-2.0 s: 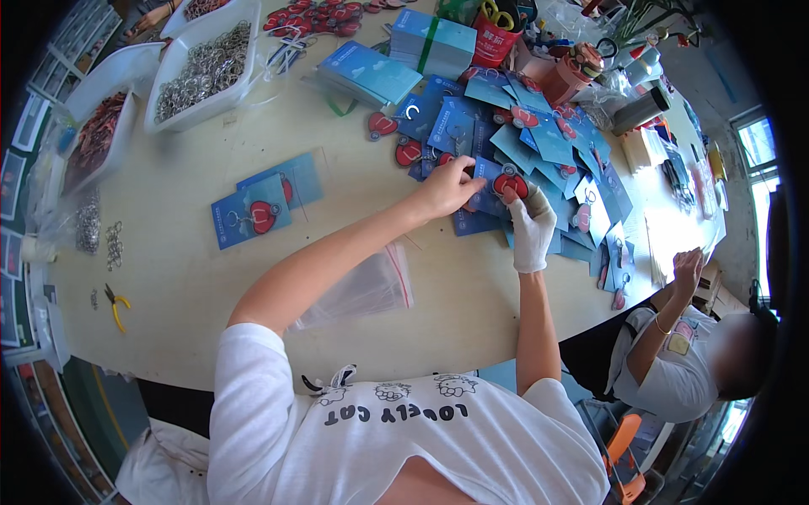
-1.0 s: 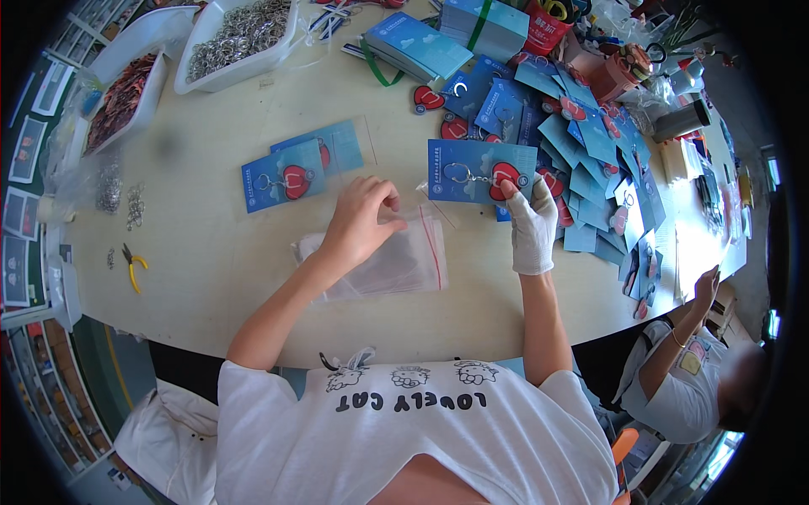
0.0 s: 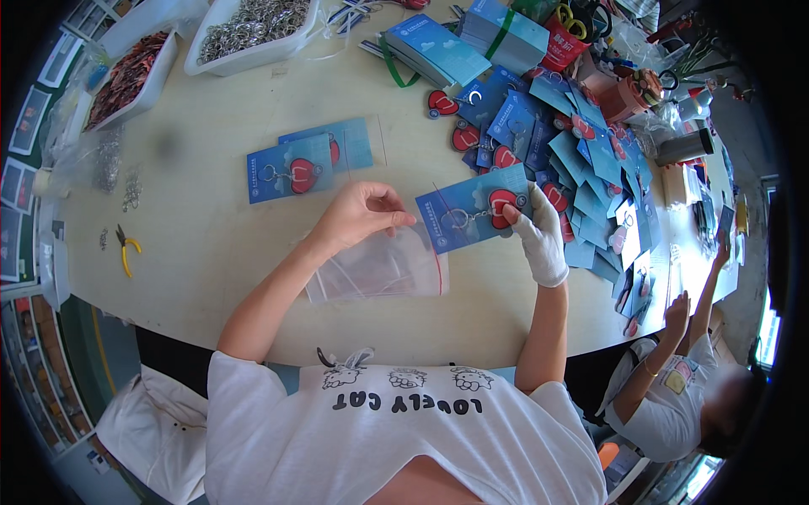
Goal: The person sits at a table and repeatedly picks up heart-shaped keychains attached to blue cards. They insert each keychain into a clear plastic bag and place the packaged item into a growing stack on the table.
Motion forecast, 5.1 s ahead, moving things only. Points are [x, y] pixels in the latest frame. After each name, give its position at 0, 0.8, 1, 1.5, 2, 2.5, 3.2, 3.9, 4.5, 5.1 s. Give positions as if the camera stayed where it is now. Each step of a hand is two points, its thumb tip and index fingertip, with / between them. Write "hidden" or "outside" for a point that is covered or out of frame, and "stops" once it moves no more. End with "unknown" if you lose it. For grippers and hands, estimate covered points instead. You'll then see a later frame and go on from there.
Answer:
blue card with heart keychain: [474, 208] [409, 252] [411, 249] [341, 223] [285, 170] stops
clear plastic bag: [386, 240] [406, 253] [411, 250] [344, 224] [292, 169] stops
blue card with heart keychain: [514, 124] [514, 124] [514, 124] [514, 124] [519, 123] [488, 129] [471, 171] [478, 191] [470, 187] [436, 226]
clear plastic bag: hidden hidden hidden hidden hidden hidden [378, 258] [363, 248] [361, 248] [380, 251]
left hand: [409, 221]/[404, 217] [420, 241]/[417, 232] [424, 237]/[421, 226] [371, 203]/[360, 186] [493, 110]/[483, 99] [476, 108]/[474, 98] [398, 231]/[385, 203] [379, 222]/[381, 198] [378, 225]/[372, 220] [403, 233]/[389, 233]
right hand: [506, 209]/[504, 184] [453, 242]/[455, 240] [468, 243]/[464, 239] [471, 225]/[489, 191] [490, 174]/[516, 147] [529, 156]/[520, 155] [510, 181]/[517, 163] [515, 194]/[520, 182] [506, 192]/[509, 182] [479, 219]/[478, 190]

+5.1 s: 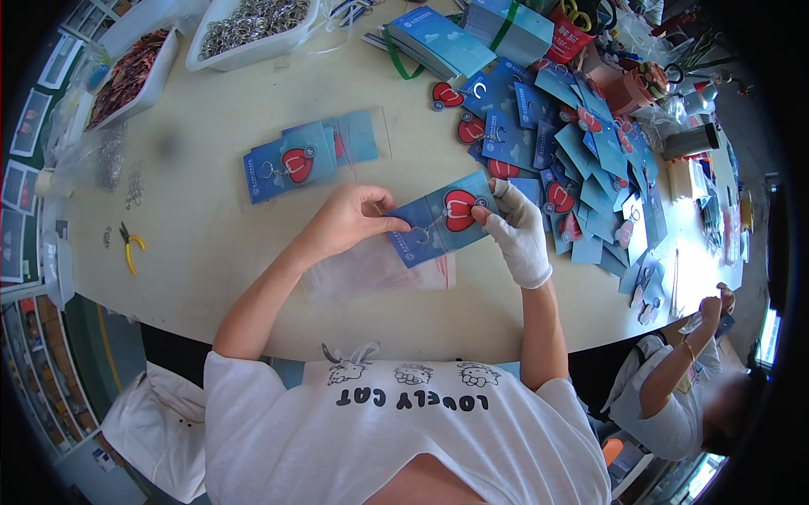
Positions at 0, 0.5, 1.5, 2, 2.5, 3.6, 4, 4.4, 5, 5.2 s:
blue card with heart keychain: [442, 220] [458, 211] [466, 274] [402, 262] [300, 184] [303, 177] stops
clear plastic bag: [386, 245] [386, 241] [437, 270] [402, 262] [303, 182] [310, 175] stops
blue card with heart keychain: [535, 207] [535, 207] [535, 207] [535, 207] [535, 207] [481, 140] [508, 148] [485, 159] [448, 205] [414, 230]
clear plastic bag: hidden hidden hidden hidden hidden hidden [385, 254] [379, 244] [384, 235] [382, 250]
left hand: [409, 226]/[395, 227] [405, 225]/[399, 230] [436, 272]/[434, 259] [438, 248]/[426, 245] [326, 157]/[320, 147] [462, 133]/[458, 135] [395, 241]/[384, 209] [388, 225]/[381, 201] [399, 220]/[393, 201] [418, 232]/[412, 211]
right hand: [485, 212]/[484, 183] [502, 203]/[501, 177] [494, 290]/[498, 274] [469, 252]/[461, 240] [527, 234]/[538, 200] [502, 195]/[524, 152] [537, 178]/[526, 174] [514, 180]/[511, 168] [492, 207]/[490, 177] [466, 232]/[458, 195]

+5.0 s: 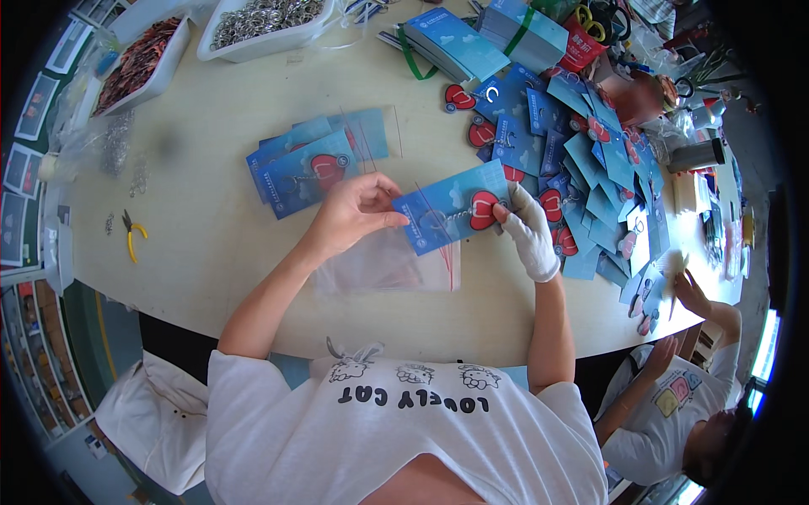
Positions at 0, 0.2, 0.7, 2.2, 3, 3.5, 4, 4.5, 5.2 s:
blue card with heart keychain: [454, 207] [420, 231] [396, 247] [390, 243] [375, 254] [287, 161] stops
clear plastic bag: [389, 235] [387, 250] [388, 249] [390, 243] [379, 252] [291, 159] [296, 164] stops
blue card with heart keychain: [516, 145] [516, 145] [516, 145] [516, 145] [516, 145] [516, 144] [514, 139] [473, 157] [470, 127]
left hand: [405, 220]/[400, 201] [423, 233]/[418, 212] [422, 230]/[418, 212] [439, 235]/[432, 216] [415, 246]/[407, 242] [303, 126]/[296, 125] [477, 177]/[494, 173] [465, 189]/[470, 158] [429, 145]/[467, 151]
right hand: [498, 211]/[496, 181] [471, 234]/[464, 198] [464, 236]/[457, 228] [459, 256]/[454, 250] [446, 251]/[436, 246] [492, 161]/[510, 128] [564, 148]/[559, 132] [509, 186]/[520, 137] [451, 221]/[466, 198]

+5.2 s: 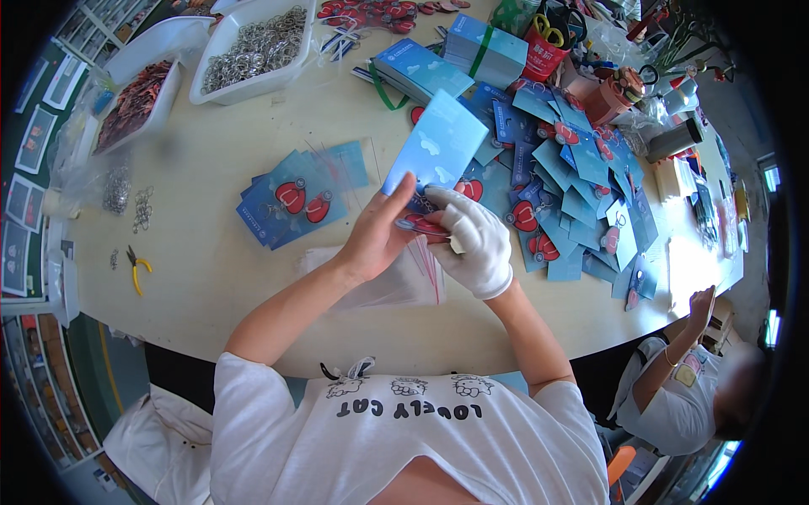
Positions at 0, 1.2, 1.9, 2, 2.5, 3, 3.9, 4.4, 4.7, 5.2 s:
blue card with heart keychain: [436, 149] [449, 190] [436, 199] [431, 208] [405, 237] [379, 285] [278, 209] stops
clear plastic bag: [373, 275] [378, 265] [365, 259] [363, 259] [367, 261] [377, 285] [283, 206] stops
blue card with heart keychain: hidden [458, 155] [458, 155] [458, 155] [458, 155] [458, 155] [470, 175] [445, 174] [435, 188] [425, 203]
left hand: [399, 169]/[438, 171] [371, 252]/[358, 234] [371, 243]/[371, 237] [371, 241]/[371, 235] [386, 241]/[382, 234] [403, 259]/[402, 246] [441, 167]/[435, 138] [433, 158]/[427, 135] [409, 175]/[401, 148] [387, 203]/[400, 193]
right hand: [429, 237]/[438, 214] [489, 193]/[481, 196] [484, 195]/[474, 201] [476, 201]/[467, 207] [445, 228]/[441, 203] [432, 264]/[433, 259] [482, 202]/[481, 181] [468, 204]/[488, 176] [461, 197]/[458, 188] [449, 222]/[455, 183]

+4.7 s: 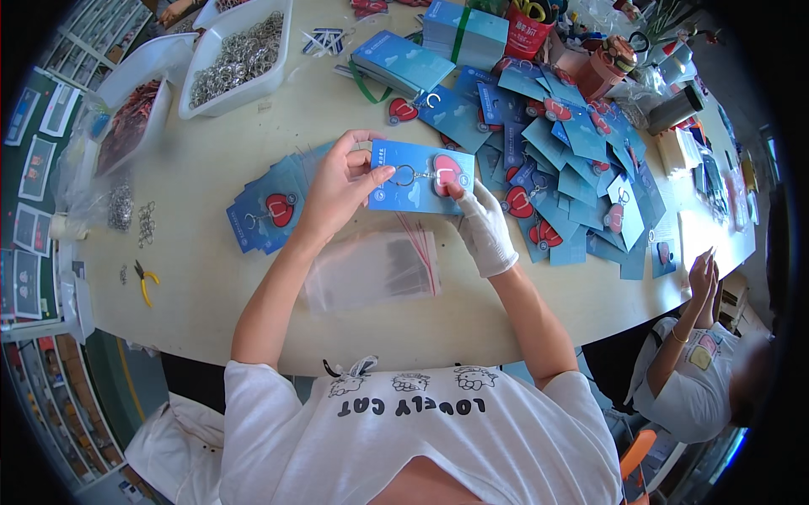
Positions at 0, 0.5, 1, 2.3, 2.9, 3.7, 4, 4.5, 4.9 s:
blue card with heart keychain: [421, 178] [409, 194] [389, 205] [436, 172] [423, 185] [436, 203] [425, 209] [446, 176] [416, 209]
clear plastic bag: hidden hidden [366, 276] [376, 262] [359, 257] [358, 256] stops
left hand: [393, 167]/[384, 141] [373, 197]/[388, 187] [372, 209]/[384, 190] [369, 239]/[361, 228] [361, 233]/[361, 220] [371, 233]/[368, 225] [374, 237]/[371, 232] [371, 234]/[367, 231] [370, 229]/[365, 225]
right hand: [450, 185]/[450, 176] [440, 211]/[443, 171] [430, 223]/[440, 190] [473, 175]/[473, 185] [469, 182]/[462, 184] [482, 191]/[474, 180] [470, 195]/[463, 188] [491, 176]/[480, 170] [468, 191]/[461, 195]

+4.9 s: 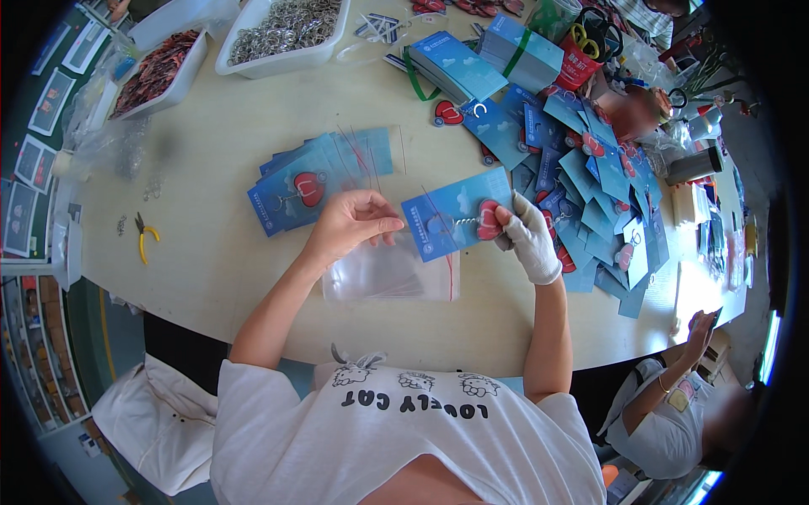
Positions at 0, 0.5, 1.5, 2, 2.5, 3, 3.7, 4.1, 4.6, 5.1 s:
blue card with heart keychain: [459, 213] [412, 246] [385, 214] [351, 138] [356, 152] stops
clear plastic bag: [388, 246] [395, 255] [389, 215] [359, 137] [363, 150] stops
blue card with heart keychain: [497, 131] [497, 131] [497, 131] [497, 131] [487, 143] [491, 144] [480, 160] [482, 177] [470, 200] [475, 207]
left hand: [401, 224]/[396, 219] [419, 242]/[413, 230] [333, 208]/[309, 154] [342, 165]/[312, 110] [418, 145]/[421, 125] [425, 116]/[452, 121] [413, 233]/[411, 202] [399, 240]/[390, 224] [395, 230]/[390, 230] [400, 236]/[392, 238]
right hand: [502, 205]/[492, 207] [446, 238]/[448, 223] [449, 223]/[448, 218] [416, 151]/[422, 138] [497, 138]/[509, 123] [515, 147]/[512, 128] [499, 184]/[494, 178] [505, 194]/[503, 184] [499, 202]/[492, 187] [503, 206]/[496, 193]

